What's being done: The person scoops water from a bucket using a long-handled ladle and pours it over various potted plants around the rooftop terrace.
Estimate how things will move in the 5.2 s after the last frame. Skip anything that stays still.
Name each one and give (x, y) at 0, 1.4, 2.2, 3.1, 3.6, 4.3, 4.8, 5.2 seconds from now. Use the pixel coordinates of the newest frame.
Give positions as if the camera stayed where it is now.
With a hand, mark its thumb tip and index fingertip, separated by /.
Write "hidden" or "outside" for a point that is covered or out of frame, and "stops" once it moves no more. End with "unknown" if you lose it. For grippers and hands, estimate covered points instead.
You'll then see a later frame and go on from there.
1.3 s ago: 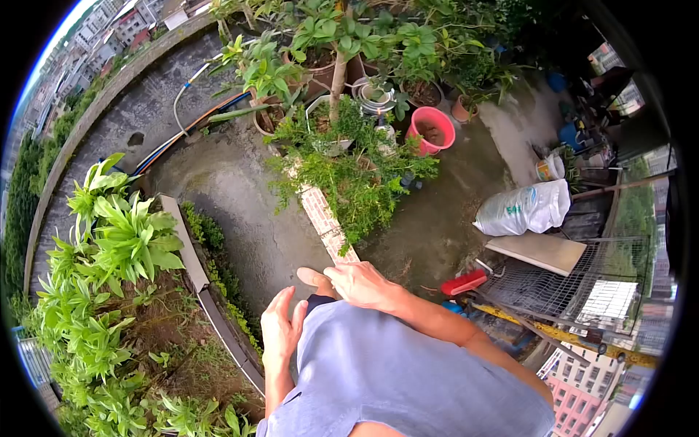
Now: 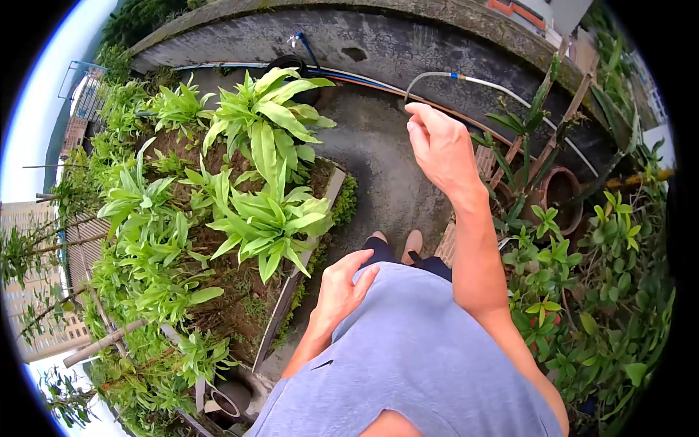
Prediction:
long-handled metal ladle: hidden hidden (206, 64) (239, 48) (250, 43) (265, 39) (264, 41) (240, 28)
left hand: (374, 266)/(368, 250) (349, 276)/(342, 260) (246, 120)/(249, 116) (217, 42)/(224, 50) (214, 25)/(220, 31) (231, 15)/(235, 21) (228, 16)/(229, 22) (241, 33)/(234, 45)
right hand: (417, 124)/(414, 109) (364, 66)/(353, 41) (256, 44)/(254, 42) (242, 77)/(239, 78) (267, 47)/(267, 47) (291, 43)/(294, 42) (305, 42)/(307, 39) (294, 23)/(297, 18)

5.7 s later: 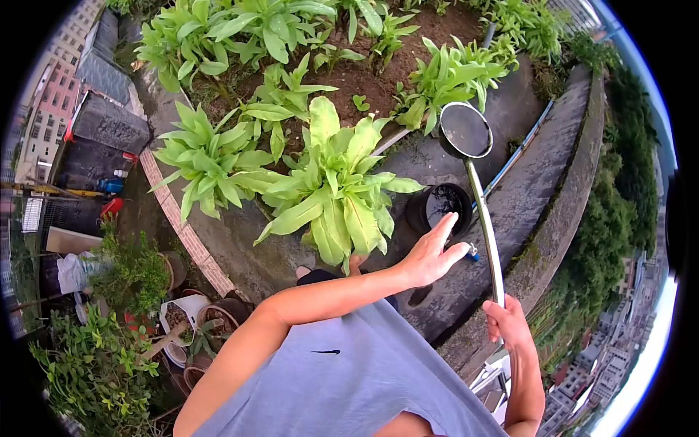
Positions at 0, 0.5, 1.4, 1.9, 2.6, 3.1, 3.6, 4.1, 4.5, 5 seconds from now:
long-handled metal ladle: (476, 186) (226, 171) (91, 202) (76, 191) (61, 184) (48, 212) (55, 278) (71, 328) (90, 351) (95, 359)
left hand: (468, 251)/(456, 215) (262, 302)/(236, 250) (110, 269)/(105, 258) (73, 209)/(76, 209) (48, 177)/(52, 180) (37, 194)/(39, 197) (39, 257)/(43, 259) (50, 314)/(54, 315) (63, 341)/(67, 341) (69, 352)/(73, 351)
right hand: (488, 305)/(494, 312) (329, 317)/(347, 320) (115, 232)/(117, 227) (86, 195)/(87, 191) (68, 162)/(68, 158) (51, 179)/(51, 175) (47, 242)/(46, 239) (59, 300)/(58, 299) (76, 331)/(75, 330) (83, 341)/(81, 340)

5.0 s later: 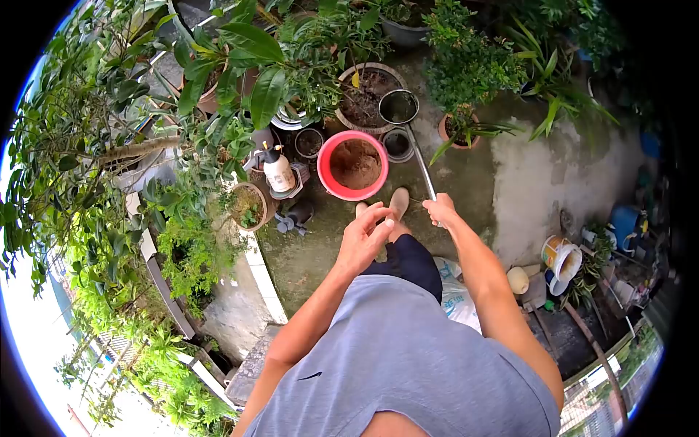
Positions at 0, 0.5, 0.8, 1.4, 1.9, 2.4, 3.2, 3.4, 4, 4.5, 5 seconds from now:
long-handled metal ladle: (413, 140) (408, 146) (406, 144) (407, 155) (395, 165) (379, 168) (403, 124) (398, 125) (388, 167) (467, 207) (560, 169)
left hand: (391, 223)/(388, 212) (387, 232)/(386, 220) (385, 233)/(385, 222) (366, 251)/(368, 240) (342, 251)/(347, 241) (326, 250)/(330, 240) (332, 225)/(336, 216) (328, 223)/(333, 214) (330, 249)/(336, 239) (383, 265)/(387, 254) (551, 223)/(541, 216)
right hand: (425, 202)/(431, 208) (427, 207)/(433, 212) (427, 205)/(434, 210) (426, 212)/(432, 219) (409, 227)/(416, 233) (395, 222)/(403, 226) (408, 142)/(411, 147) (405, 159)/(408, 164) (402, 246)/(408, 251) (463, 301)/(469, 307) (551, 237)/(554, 242)

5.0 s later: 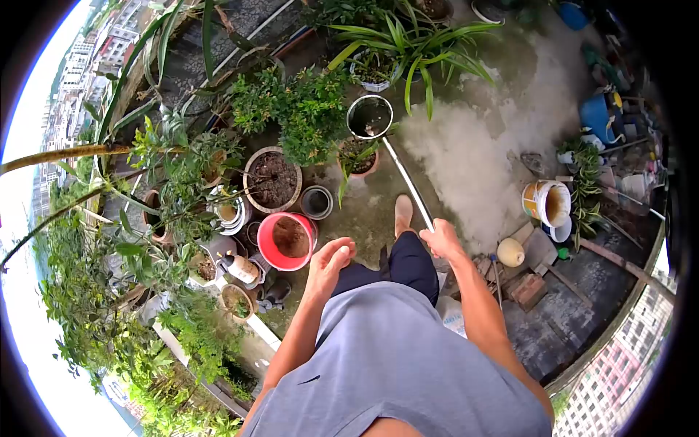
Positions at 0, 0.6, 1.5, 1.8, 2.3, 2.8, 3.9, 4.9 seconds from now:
long-handled metal ladle: (392, 154) (401, 97) (417, 105) (453, 121) (435, 128) (346, 152) (195, 218) (176, 149)
left hand: (346, 248)/(350, 240) (388, 186)/(386, 188) (391, 183)/(393, 183) (419, 184)/(418, 183) (412, 217)/(411, 208) (332, 261)/(336, 248) (228, 326)/(234, 316) (203, 250)/(211, 244)
right hand: (424, 232)/(432, 235) (435, 146)/(433, 149) (447, 168)/(452, 177) (472, 199)/(479, 211) (480, 230)/(486, 231) (446, 248)/(451, 245) (259, 258)/(266, 257) (218, 170)/(226, 167)

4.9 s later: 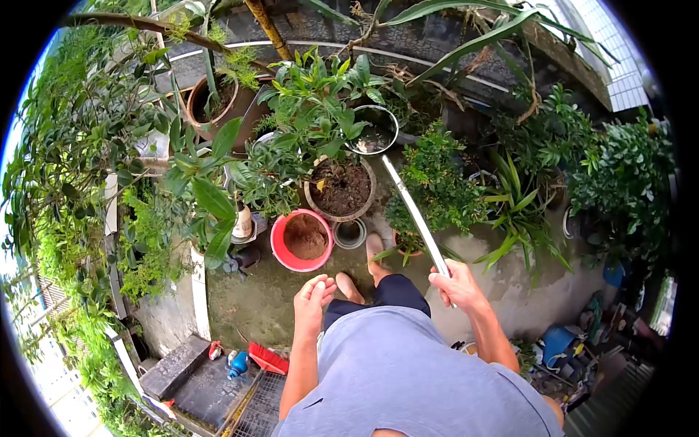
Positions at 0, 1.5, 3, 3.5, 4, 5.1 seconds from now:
long-handled metal ladle: (393, 173) (473, 149) (481, 150) (482, 152) (486, 164) (366, 366)
left hand: (321, 283)/(326, 277) (388, 268)/(389, 259) (372, 268)/(374, 262) (396, 270)/(398, 263) (399, 285)/(401, 278) (309, 398)/(316, 391)
right hand: (433, 276)/(435, 276) (475, 186)/(477, 193) (472, 184)/(470, 191) (473, 195)/(471, 192) (473, 206)/(473, 213) (382, 410)/(387, 405)

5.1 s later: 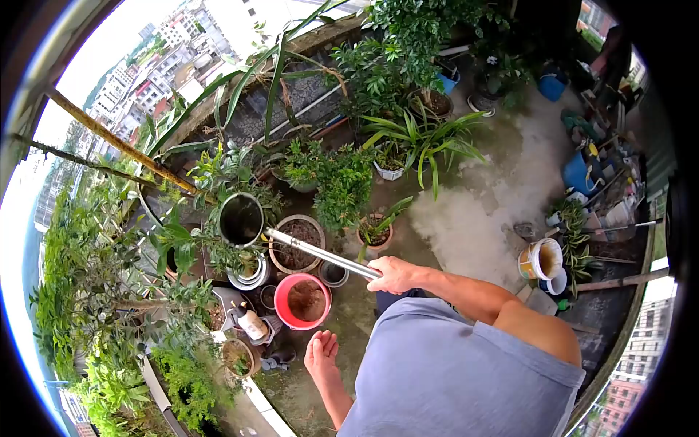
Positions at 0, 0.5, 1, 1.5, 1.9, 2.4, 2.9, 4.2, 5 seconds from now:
long-handled metal ladle: (284, 238) (262, 427) outside outside outside outside (126, 421) (83, 330) (84, 320)
left hand: (316, 346)/(322, 338) (314, 423)/(314, 413) outside outside outside outside outside (84, 357)/(85, 355) (73, 329)/(75, 329)
right hand: (371, 292)/(376, 286) (318, 401)/(319, 395) (266, 432)/(264, 425) outside outside outside outside (89, 339)/(90, 337) (86, 314)/(86, 311)

